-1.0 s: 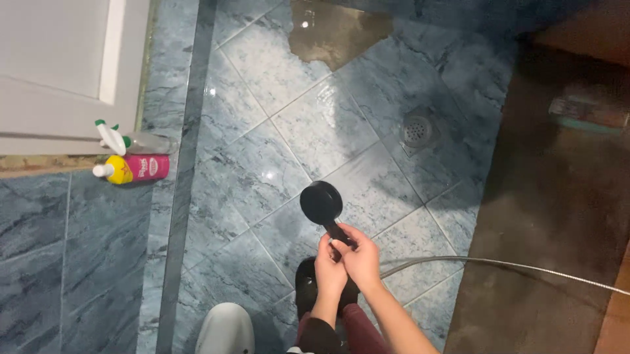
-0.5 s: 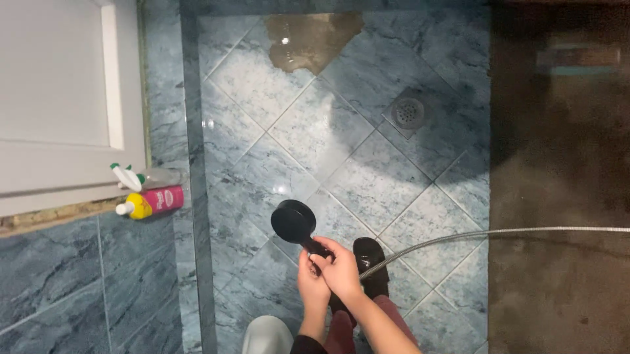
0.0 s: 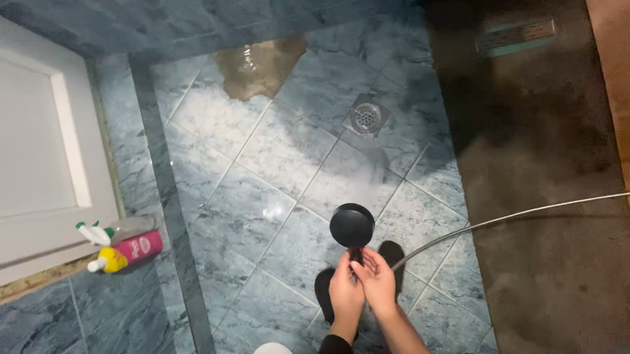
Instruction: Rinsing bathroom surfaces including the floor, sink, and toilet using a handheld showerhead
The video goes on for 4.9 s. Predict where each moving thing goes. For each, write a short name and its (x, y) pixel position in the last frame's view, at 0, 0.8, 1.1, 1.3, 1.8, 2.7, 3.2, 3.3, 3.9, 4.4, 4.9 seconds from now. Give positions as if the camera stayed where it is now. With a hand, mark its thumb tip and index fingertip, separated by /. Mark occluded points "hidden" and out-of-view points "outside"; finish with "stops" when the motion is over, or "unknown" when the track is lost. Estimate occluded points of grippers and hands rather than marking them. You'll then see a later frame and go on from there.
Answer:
black handheld showerhead: (352, 232) (515, 202) (578, 179) (568, 160) outside outside outside outside (559, 21) (504, 54) (492, 52)
round perforated metal drain cover: (366, 118) (366, 118) (366, 118) (366, 118) (366, 118) (366, 118) (366, 118) (366, 118) (366, 118) (362, 119) (376, 135)
left hand: (359, 265)/(354, 252) (503, 250)/(492, 229) (538, 236)/(528, 222) (546, 223)/(538, 215) (574, 172)/(563, 160) outside outside outside (390, 152)/(373, 153) (369, 127)/(349, 121) (382, 129)/(352, 129)
right hand: (354, 264)/(362, 249) (503, 231)/(506, 229) (553, 207)/(545, 207) (557, 192)/(547, 192) (597, 146)/(596, 145) outside outside outside (558, 55)/(551, 52) (513, 81)/(503, 79) (504, 78)/(494, 76)

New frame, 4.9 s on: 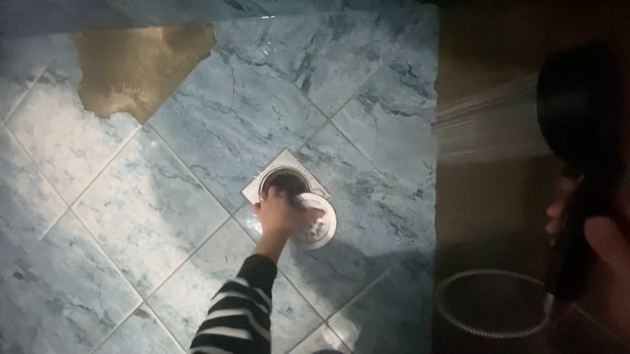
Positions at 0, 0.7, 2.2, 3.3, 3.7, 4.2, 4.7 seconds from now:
black handheld showerhead: (581, 138) outside (547, 49) (372, 85) outside outside outside
round perforated metal drain cover: (311, 221) (366, 272) (366, 272) (366, 272) (366, 272) hidden hidden
left hand: (325, 213)/(284, 193) (491, 218)/(454, 170) (615, 351)/(578, 279) outside outside outside outside
right hand: (597, 219)/(569, 192) outside (537, 204)/(547, 170) outside/(426, 266) outside unknown

